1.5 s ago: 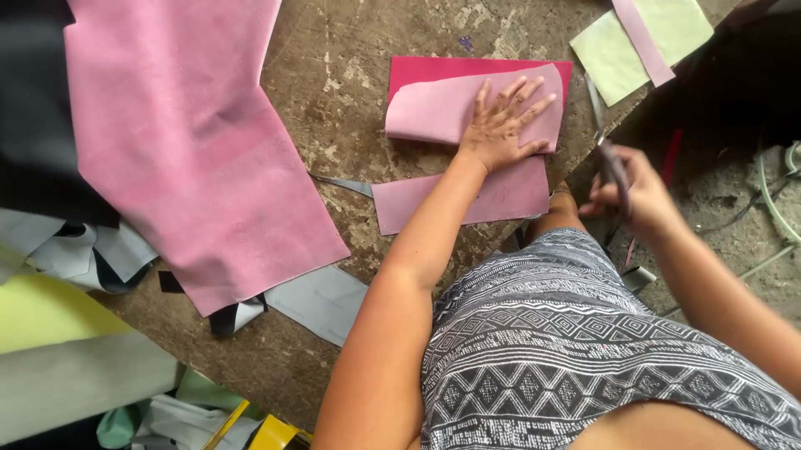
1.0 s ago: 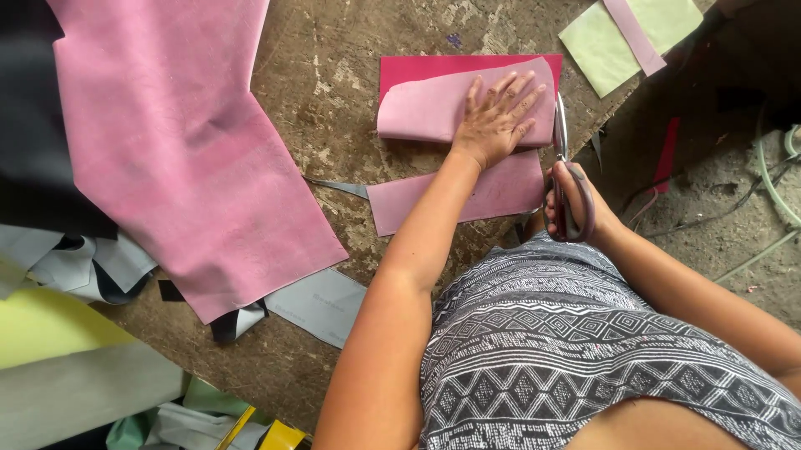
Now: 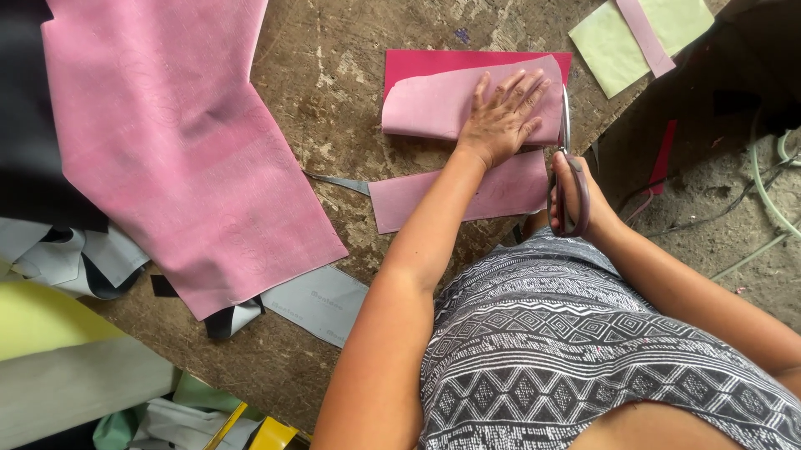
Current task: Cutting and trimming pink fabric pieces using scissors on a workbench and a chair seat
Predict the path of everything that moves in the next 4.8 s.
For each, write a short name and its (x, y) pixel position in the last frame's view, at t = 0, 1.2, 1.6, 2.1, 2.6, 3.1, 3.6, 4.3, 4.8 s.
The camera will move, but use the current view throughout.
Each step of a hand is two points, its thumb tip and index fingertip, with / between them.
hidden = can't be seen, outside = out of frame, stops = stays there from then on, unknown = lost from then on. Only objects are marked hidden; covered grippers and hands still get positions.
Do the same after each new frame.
large scissors with dark handles: (566, 156) (572, 146) (576, 136) (587, 128) (597, 112) (606, 86) (644, 53) (638, 42) (624, 48)
left hand: (540, 122)/(547, 82) (540, 122)/(546, 82) (539, 123)/(544, 81) (541, 125)/(544, 81) (540, 125)/(543, 82) (559, 102)/(550, 81) (574, 87)/(556, 88) (532, 94)/(508, 83) (543, 91)/(462, 91)
right hand: (558, 153)/(554, 166) (557, 142)/(562, 155) (560, 132)/(568, 147) (566, 131)/(582, 141) (575, 119)/(592, 127) (588, 100)/(606, 105) (641, 69)/(658, 68) (635, 63)/(644, 52) (618, 69)/(623, 57)

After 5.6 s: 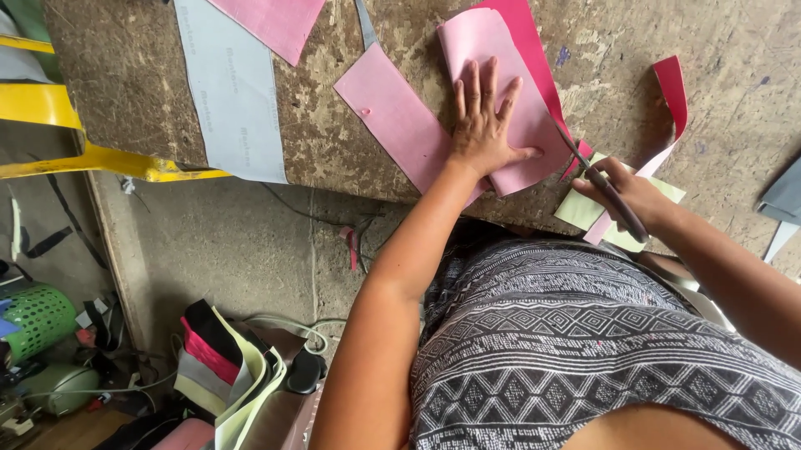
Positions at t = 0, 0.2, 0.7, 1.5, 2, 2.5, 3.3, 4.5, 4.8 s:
large scissors with dark handles: (596, 177) (590, 174) (582, 167) (578, 157) (575, 151) (561, 130) (553, 106) (537, 68) (544, 57)
left hand: (545, 155)/(517, 76) (542, 153)/(518, 74) (506, 94)/(490, 56) (509, 103)/(483, 41) (516, 116)/(490, 44) stops
right hand: (575, 184)/(593, 185) (571, 180)/(589, 189) (563, 173)/(585, 182) (559, 162)/(577, 168) (554, 155)/(570, 162) (540, 132)/(558, 142) (530, 111)/(552, 119) (513, 74)/(540, 83) (524, 72)/(542, 80)

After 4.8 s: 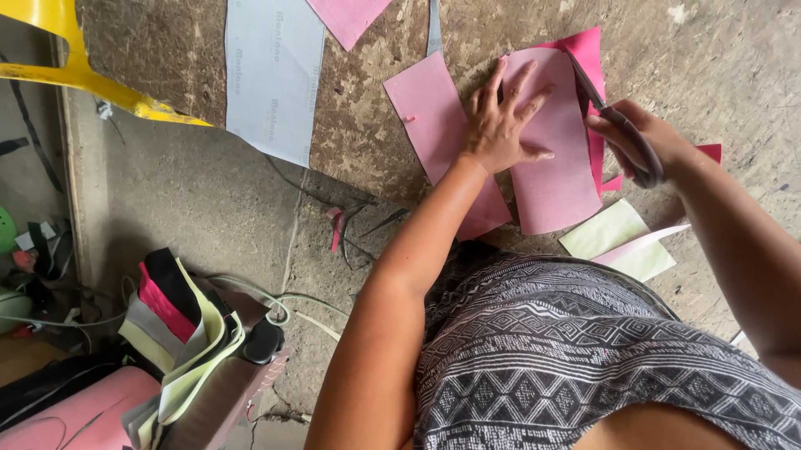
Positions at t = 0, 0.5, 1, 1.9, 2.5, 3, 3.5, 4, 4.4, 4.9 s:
large scissors with dark handles: (608, 114) (630, 97) (636, 73) (635, 57) (630, 45) (630, 37) (677, 81) (639, 41) (656, 34) (638, 39)
long tapered pink offcut: (592, 81) (592, 81) (592, 81) (592, 81) (592, 81) (615, 31) outside stops
right hand: (587, 123)/(598, 133) (612, 113)/(620, 120) (621, 93)/(630, 85) (619, 83)/(625, 70) (615, 75)/(625, 60) (611, 71)/(628, 53) (649, 96)/(652, 70) (635, 74)/(637, 34) (657, 69)/(650, 26) (635, 71)/(638, 34)

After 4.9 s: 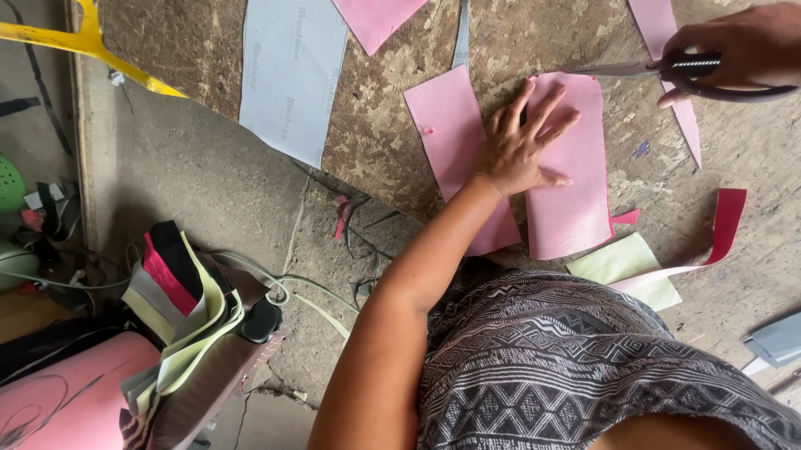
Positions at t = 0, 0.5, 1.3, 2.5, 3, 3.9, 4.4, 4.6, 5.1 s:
large scissors with dark handles: (670, 69) (661, 78) (596, 78) (600, 71) (659, 74) (687, 139) (654, 265) (665, 335) (630, 366)
pink fabric panel with magenta face: (567, 165) (569, 166) (564, 167) (564, 179) (565, 176) (572, 194) (515, 208) (478, 199) (482, 219)
left hand: (578, 186)/(574, 111) (580, 189)/(575, 112) (575, 187)/(573, 113) (565, 91)/(566, 95) (566, 92)/(570, 69) (587, 148)/(590, 133) (543, 163)/(569, 133) (551, 238)/(581, 204) (505, 228)/(529, 224)
right hand: (662, 103)/(669, 62) (653, 107)/(665, 76) (597, 82)/(615, 65) (584, 89)/(617, 61) (616, 95)/(662, 64) (629, 141)/(693, 99) (571, 202)/(647, 188) (560, 227)/(670, 204) (541, 237)/(659, 258)

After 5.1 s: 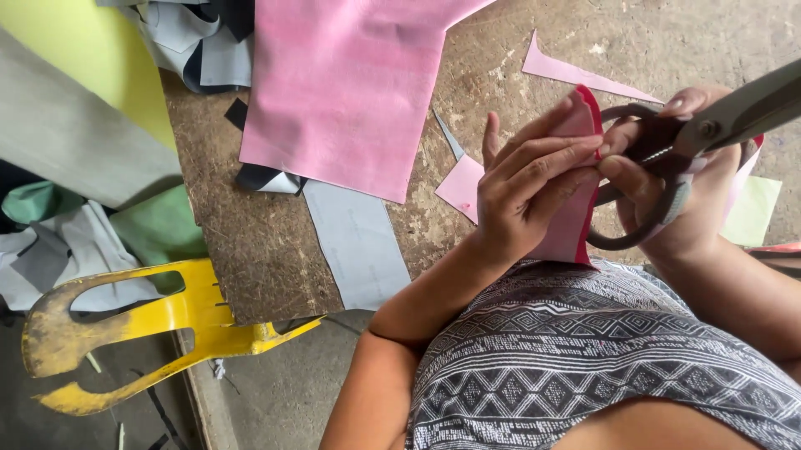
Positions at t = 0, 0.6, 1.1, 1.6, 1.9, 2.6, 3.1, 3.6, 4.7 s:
large scissors with dark handles: (695, 138) (651, 175) (714, 160) (709, 140) outside hidden hidden hidden hidden
pink fabric panel with magenta face: (566, 181) (545, 182) (558, 208) (665, 245) outside outside outside outside outside
left hand: (581, 171)/(591, 151) (557, 187)/(557, 172) (569, 196)/(573, 183) (636, 180)/(649, 185) outside outside outside outside outside
right hand: (605, 166)/(671, 118) (622, 227)/(640, 149) (662, 184)/(701, 135) (645, 156)/(645, 132) outside outside outside outside outside

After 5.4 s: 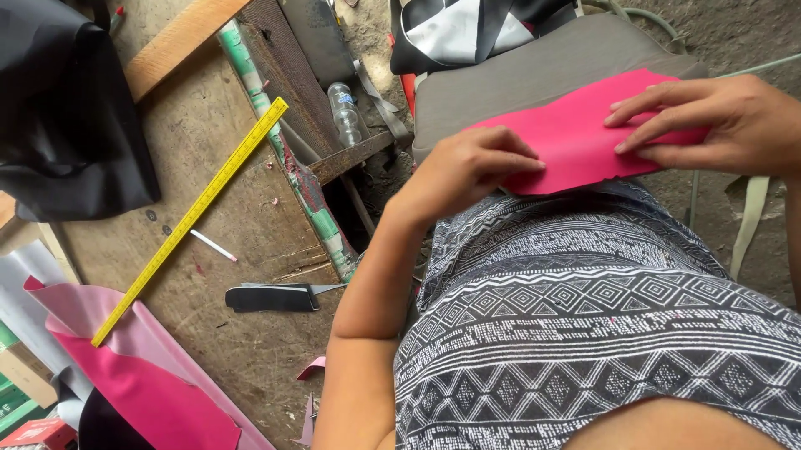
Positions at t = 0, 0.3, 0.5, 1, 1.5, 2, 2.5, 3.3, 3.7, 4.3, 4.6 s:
pink fabric panel with magenta face: (578, 134) (584, 124) (591, 117) (598, 113) (591, 113) (598, 112) (607, 115) (617, 127) (605, 273) (583, 317) (583, 321)
left hand: (517, 172)/(541, 168) (531, 169)/(546, 160) (536, 164)/(549, 155) (556, 164)/(562, 154) (536, 165)/(567, 154) (540, 163)/(564, 155) (523, 148)/(580, 147) (540, 178)/(595, 170) (584, 314)/(612, 308) (581, 359)/(609, 361) (584, 357)/(609, 363)
right hand: (645, 159)/(621, 151) (645, 141)/(628, 133) (647, 136)/(631, 125) (659, 142)/(646, 124) (643, 142)/(614, 131) (649, 135)/(617, 128) (675, 120)/(642, 116) (679, 137)/(655, 136) (655, 302)/(658, 304) (574, 300)/(566, 286) (566, 297)/(558, 279)

